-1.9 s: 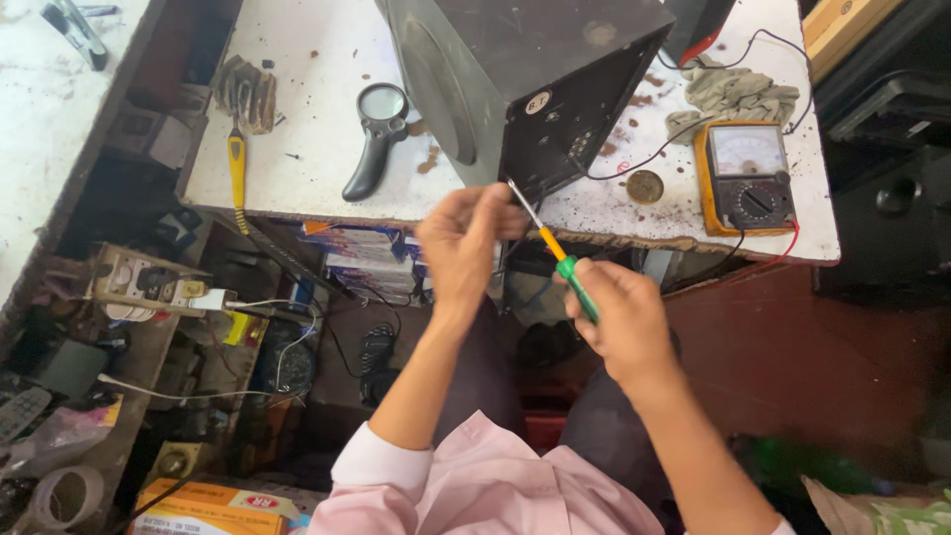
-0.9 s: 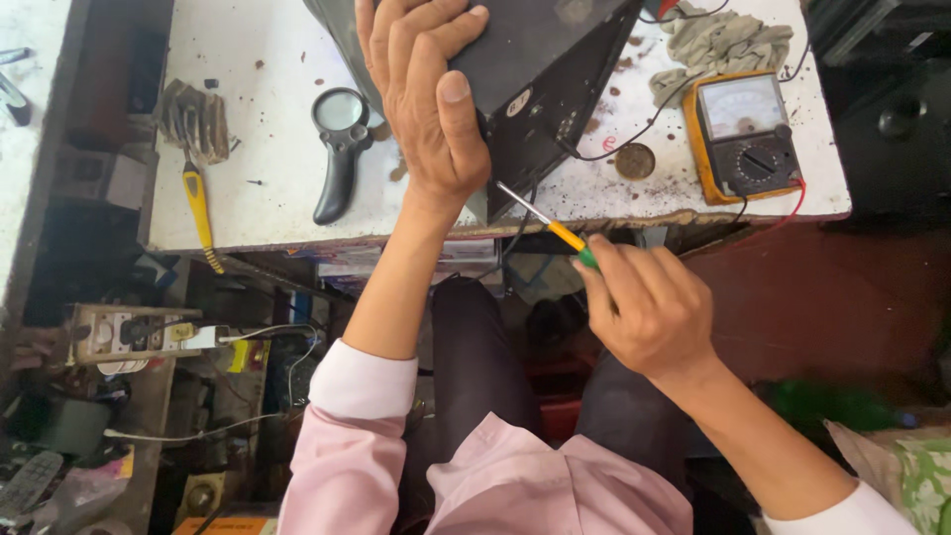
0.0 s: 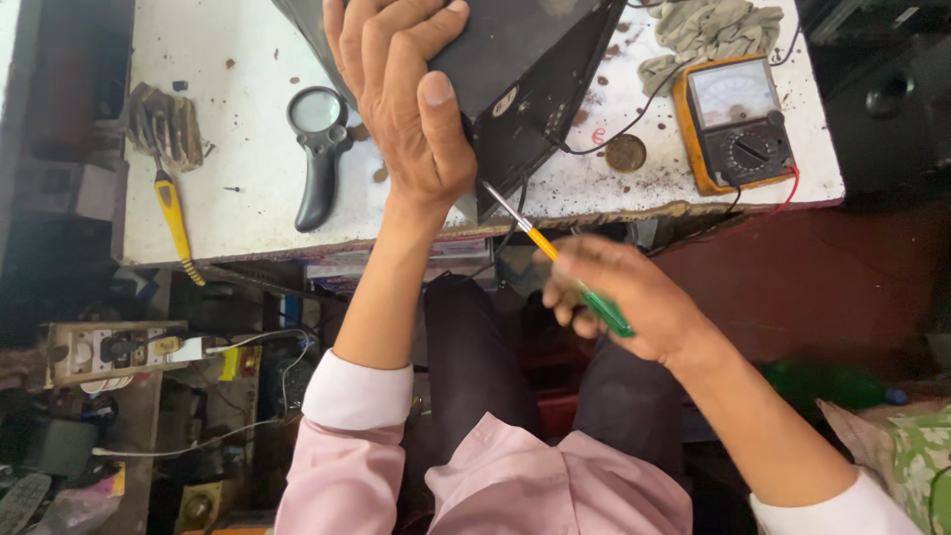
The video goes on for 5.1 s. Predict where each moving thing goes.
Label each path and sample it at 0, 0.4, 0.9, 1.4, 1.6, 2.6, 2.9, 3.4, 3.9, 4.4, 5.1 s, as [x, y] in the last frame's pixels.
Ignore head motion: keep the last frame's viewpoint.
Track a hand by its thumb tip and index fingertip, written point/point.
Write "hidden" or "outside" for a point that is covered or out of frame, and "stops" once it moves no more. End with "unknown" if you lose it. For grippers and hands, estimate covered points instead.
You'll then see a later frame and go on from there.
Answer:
green and yellow screwdriver: [545, 247] [545, 249] [546, 243] [562, 253] [611, 251] [569, 303] [602, 295] [620, 314] [671, 298] [715, 195] [707, 95]
small black screw: [232, 189] [232, 189] [232, 189] [232, 189] [232, 189] [488, 269] [531, 271] [565, 258] [606, 244] [640, 109] [615, 7]
left hand: [432, 79]/[459, 10] [439, 75]/[460, 11] [436, 55]/[464, 18] [453, 63]/[461, 16] [302, 117]/[291, 77] [478, 274]/[481, 265] [526, 270]/[533, 261] [544, 271]/[550, 265] [594, 244]/[600, 238] [627, 135]/[620, 96] [625, 45]/[633, 38]
right hand: [570, 256]/[545, 265] [562, 272]/[543, 273] [566, 276]/[567, 239] [595, 251]/[557, 269] [649, 245]/[603, 271] [588, 323]/[576, 295] [623, 313]/[613, 289] [643, 336]/[637, 306] [688, 327]/[695, 300] [728, 226]/[740, 192] [715, 132]/[730, 85]

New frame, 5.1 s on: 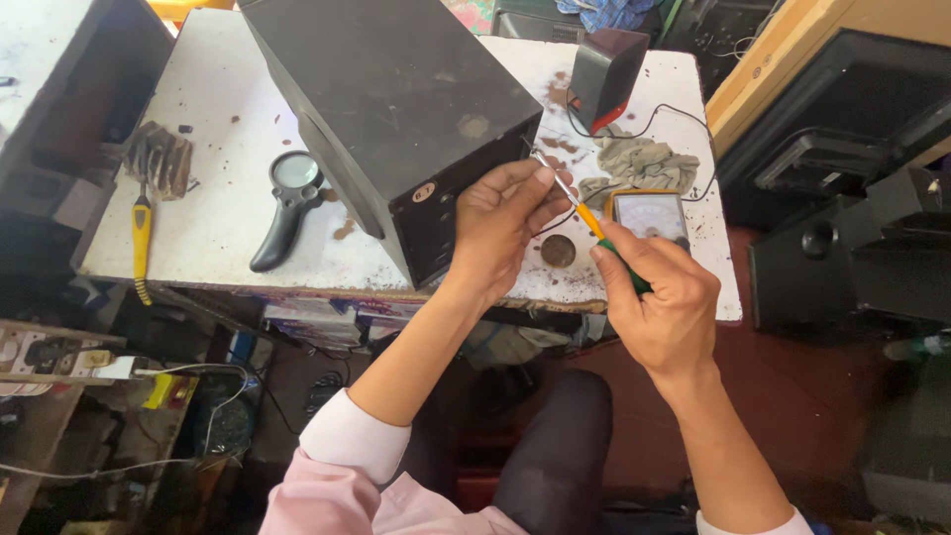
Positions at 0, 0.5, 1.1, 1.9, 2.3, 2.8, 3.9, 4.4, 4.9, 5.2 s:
green and yellow screwdriver: [591, 223] [589, 217] [636, 182] [635, 172] [631, 172] [647, 170] hidden hidden [693, 329] [644, 342]
left hand: [542, 174]/[551, 170] [549, 175]/[566, 157] [586, 154]/[593, 148] [581, 145]/[591, 156] [585, 125]/[605, 113] [592, 124]/[604, 106] [405, 62]/[392, 43] [193, 193]/[203, 193] [216, 193]/[216, 182] [231, 238]/[233, 229]
right hand: [598, 252]/[607, 219] [605, 232]/[596, 219] [642, 222]/[640, 222] [662, 208]/[663, 210] [639, 210]/[650, 210] [662, 196]/[665, 213] unknown

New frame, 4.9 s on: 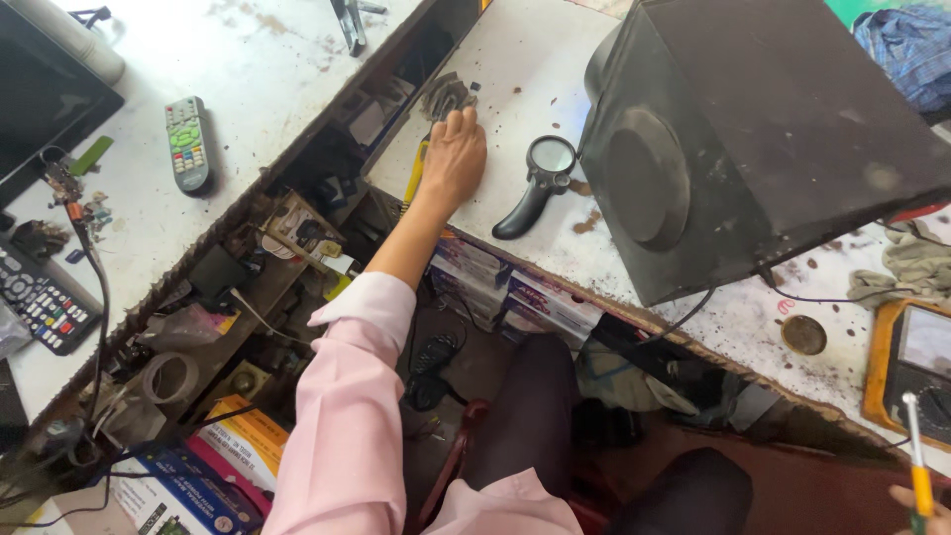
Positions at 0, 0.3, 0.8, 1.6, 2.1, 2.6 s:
green and yellow screwdriver: [923, 489] [872, 479] [739, 471] [758, 503] [741, 502] [750, 495]
left hand: [469, 148]/[473, 138] [484, 195]/[487, 187] [663, 379]/[678, 373] [706, 416]/[719, 416] [701, 422]/[713, 424] [687, 410]/[700, 409]
right hand: [904, 454]/[882, 434] [860, 499]/[845, 465] [744, 510]/[759, 473] outside/[770, 504] outside/[744, 507] outside/[767, 498]

